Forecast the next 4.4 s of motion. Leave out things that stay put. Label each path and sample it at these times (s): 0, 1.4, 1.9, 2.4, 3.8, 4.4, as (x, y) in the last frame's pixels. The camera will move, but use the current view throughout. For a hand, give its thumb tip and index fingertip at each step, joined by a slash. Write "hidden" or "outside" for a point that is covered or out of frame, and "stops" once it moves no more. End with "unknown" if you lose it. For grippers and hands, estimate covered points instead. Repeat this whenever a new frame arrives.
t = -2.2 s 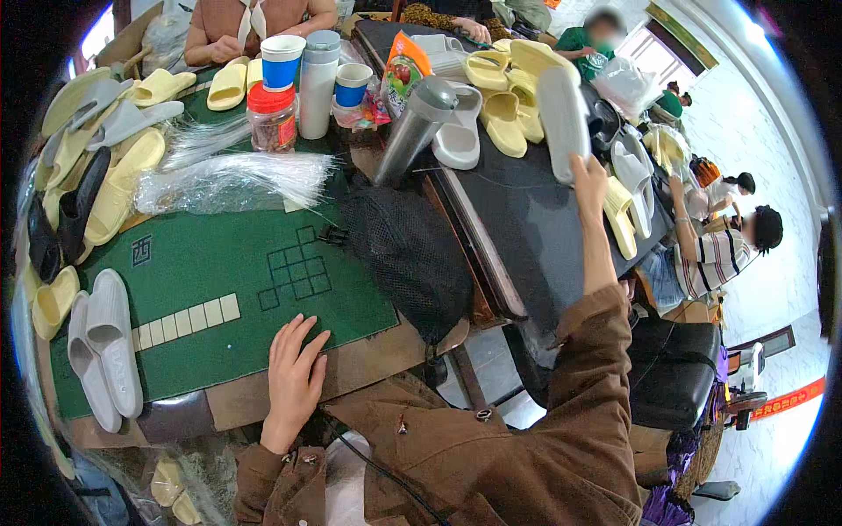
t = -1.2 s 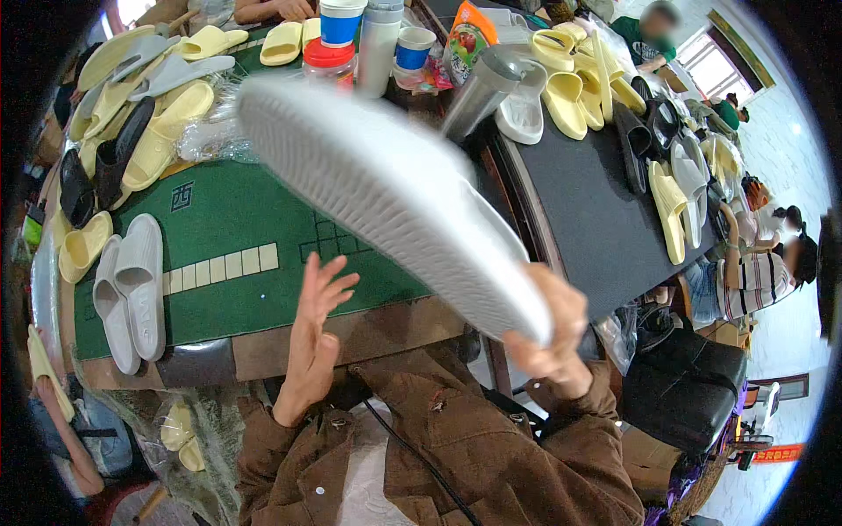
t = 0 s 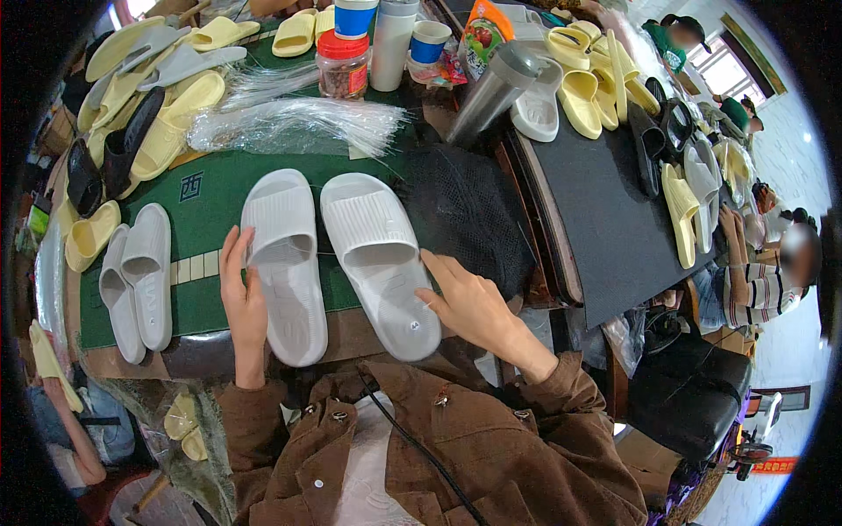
light gray slipper: (286, 264) (301, 286) stops
pale yellow slipper: (680, 213) (680, 213) (680, 213) (650, 227) (683, 217) (715, 268)
left hand: (251, 270)/(247, 228) (332, 271)/(304, 235) (329, 271)/(311, 235) stops
right hand: (422, 294)/(428, 243) (430, 317)/(419, 279) (667, 224)/(675, 215) (653, 224)/(665, 214) (680, 190)/(679, 176) (715, 250)/(713, 237)

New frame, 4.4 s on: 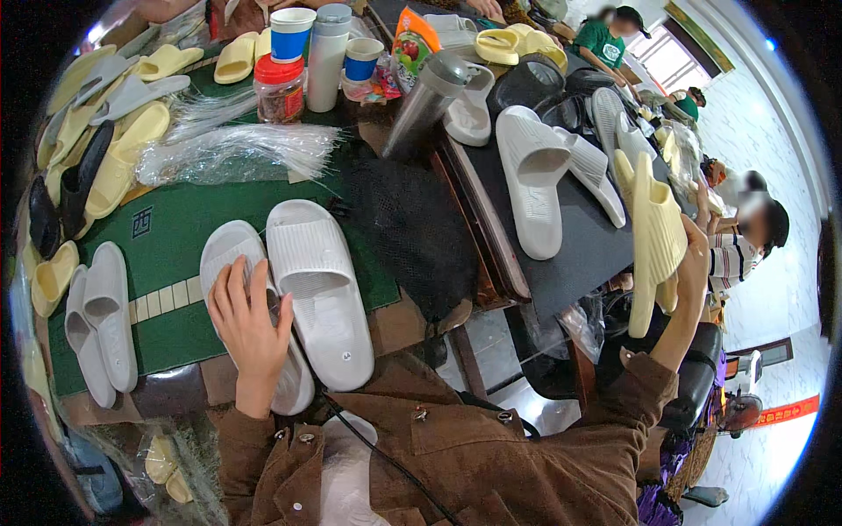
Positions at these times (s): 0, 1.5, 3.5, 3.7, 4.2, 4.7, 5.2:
light gray slipper: (320, 292) (264, 245) (127, 314) stops
light gray slipper: (254, 316) (213, 307) (93, 333) stops
pale yellow slipper: (654, 243) (297, 342) (249, 305) (248, 305) (273, 307) (266, 305) (266, 305)
pale yellow slipper: (631, 204) (310, 242) (325, 290) stops
thin clear plastic tie: hidden hidden hidden hidden (314, 270) (323, 312) (374, 396)
left hand: (283, 296)/(259, 264) (282, 327)/(264, 295) (252, 301)/(221, 267) (252, 302)/(220, 267) (267, 300)/(246, 265) (301, 319)/(306, 301) (290, 372)/(291, 358)
right hand: (662, 228)/(659, 216) (368, 287)/(355, 277) (555, 304)/(559, 240) (329, 234)/(305, 214) (328, 271)/(311, 263) (362, 319)/(338, 322) (384, 281)/(375, 277)

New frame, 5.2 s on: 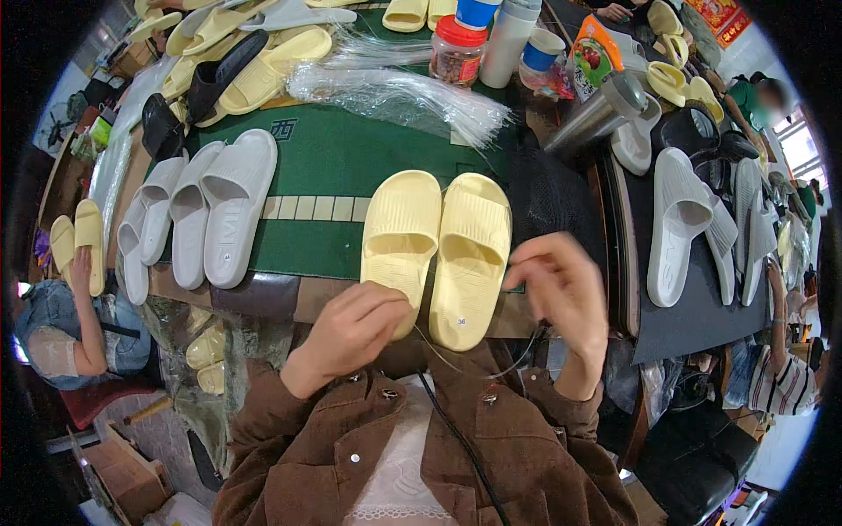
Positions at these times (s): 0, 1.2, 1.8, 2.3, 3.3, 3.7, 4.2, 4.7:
thin clear plastic tie: (471, 372) (421, 161) (433, 163) (439, 164) (447, 174) (442, 176) (444, 174) (440, 169)
left hand: (395, 318)/(404, 306) (436, 253)/(424, 255) (440, 250)/(422, 246) (453, 248)/(421, 257) (439, 183)/(440, 173) (435, 182)/(434, 178) (430, 179)/(430, 176) (426, 179)/(427, 174)
right hand: (527, 267)/(520, 261) (425, 244)/(448, 236) (433, 252)/(453, 237) (459, 173)/(460, 155) (450, 172)/(452, 168) stops

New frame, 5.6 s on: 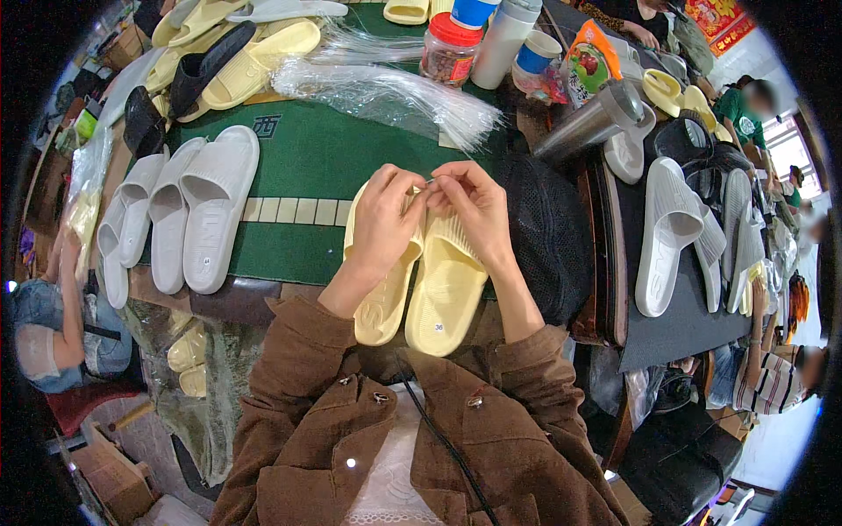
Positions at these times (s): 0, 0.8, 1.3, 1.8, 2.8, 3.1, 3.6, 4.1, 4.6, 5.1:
pale yellow slipper: (384, 260) (384, 260) (384, 260) (384, 260) (384, 260) (384, 260) (384, 260) (384, 260) (382, 252) (238, 205)
pale yellow slipper: (449, 267) (449, 267) (449, 267) (449, 267) (449, 267) (449, 267) (449, 267) (449, 267) (455, 261) (304, 208)
light gray slipper: (667, 234) (667, 234) (667, 234) (667, 234) (667, 234) (667, 234) (667, 234) (662, 235) (690, 262) (690, 280)
light gray slipper: (710, 249) (710, 249) (710, 249) (710, 249) (710, 249) (710, 249) (710, 249) (710, 249) (709, 231) (710, 259)
thin clear plastic tie: (429, 184) (435, 177) (435, 179) (433, 182) (434, 169) (444, 172) (441, 173) (442, 173) hidden hidden
left hand: (419, 195)/(419, 182) (421, 190)/(417, 184) (415, 188)/(418, 181) (421, 191)/(420, 184) (418, 189)/(419, 183) (417, 191)/(418, 185) (417, 189)/(420, 182) (410, 290)/(424, 271) (430, 299)/(434, 256) (268, 230)/(275, 199)
right hand: (441, 178)/(434, 177) (457, 169)/(449, 167) (458, 168)/(452, 168) (448, 174)/(442, 173) (440, 175)/(439, 148) (475, 161)/(455, 153) (726, 243)/(709, 232) (686, 234)/(684, 229) (711, 269)/(715, 255) (708, 285)/(714, 275)

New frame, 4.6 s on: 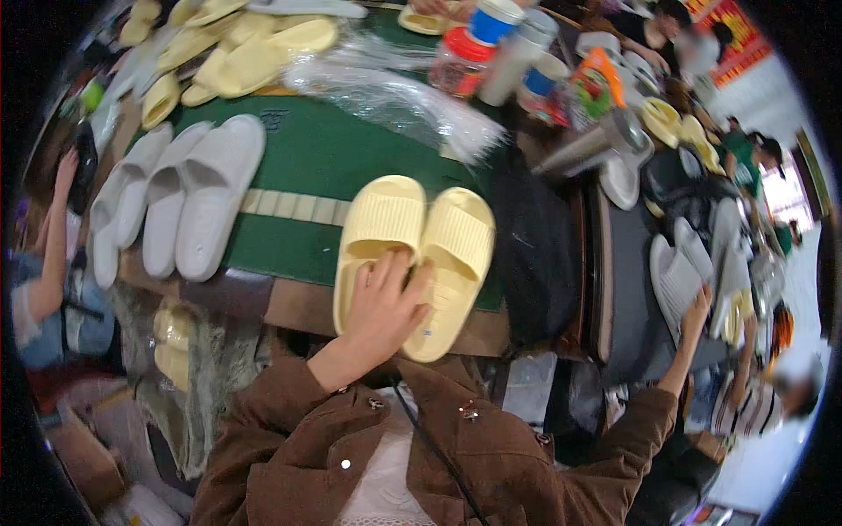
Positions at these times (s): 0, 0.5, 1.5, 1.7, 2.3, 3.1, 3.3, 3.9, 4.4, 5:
pale yellow slipper: (379, 256) (239, 195) (236, 198) (236, 198) (229, 200) (127, 153) (123, 165) (126, 189) stops
pale yellow slipper: (449, 271) (305, 205) (288, 207) (288, 207) (289, 199) (172, 154) (145, 153) (158, 174) stops
light gray slipper: (675, 287) (674, 304) (384, 254) stops
light gray slipper: (696, 258) (696, 285) (451, 253) (452, 259) (450, 274) stops
thin clear plastic tie: hidden hidden hidden hidden hidden hidden hidden hidden (533, 312) (417, 285)
left hand: (421, 306)/(429, 264) (265, 224)/(275, 194) (374, 254)/(372, 214) (407, 250)/(398, 202) (302, 221)/(293, 193) (149, 163)/(140, 153) (135, 173)/(132, 167) (397, 292)/(416, 260) (333, 269)/(343, 254) (381, 293)/(388, 260)
right hand: (696, 295)/(701, 282) (691, 310)/(698, 300) (476, 239)/(467, 228) (482, 238)/(476, 225) (513, 274)/(482, 259) (433, 269)/(413, 257) (429, 272)/(407, 253) (409, 315)/(400, 299) (678, 328)/(675, 321) (445, 303)/(444, 282)

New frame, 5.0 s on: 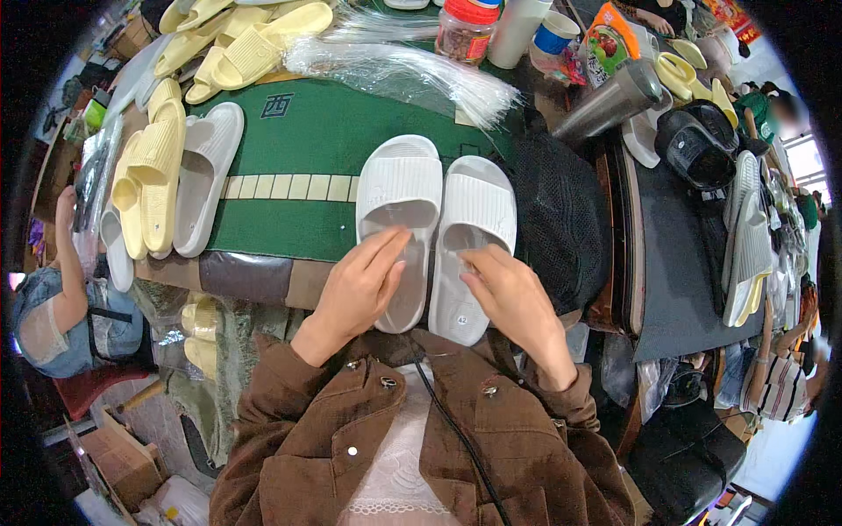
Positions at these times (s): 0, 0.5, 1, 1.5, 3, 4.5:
thin clear plastic tie: (438, 256) (450, 227) (461, 199) (471, 173) (435, 171) (450, 155)
left hand: (401, 267)/(406, 233) (440, 250)/(413, 203) (435, 225)/(418, 209) (448, 229)/(423, 228) (419, 228)/(417, 206) (445, 161)/(444, 156)
right hand: (468, 274)/(465, 252) (445, 224)/(449, 232) (430, 224)/(444, 229) (490, 180)/(485, 171) (447, 145)/(449, 144) (455, 157)/(451, 148)

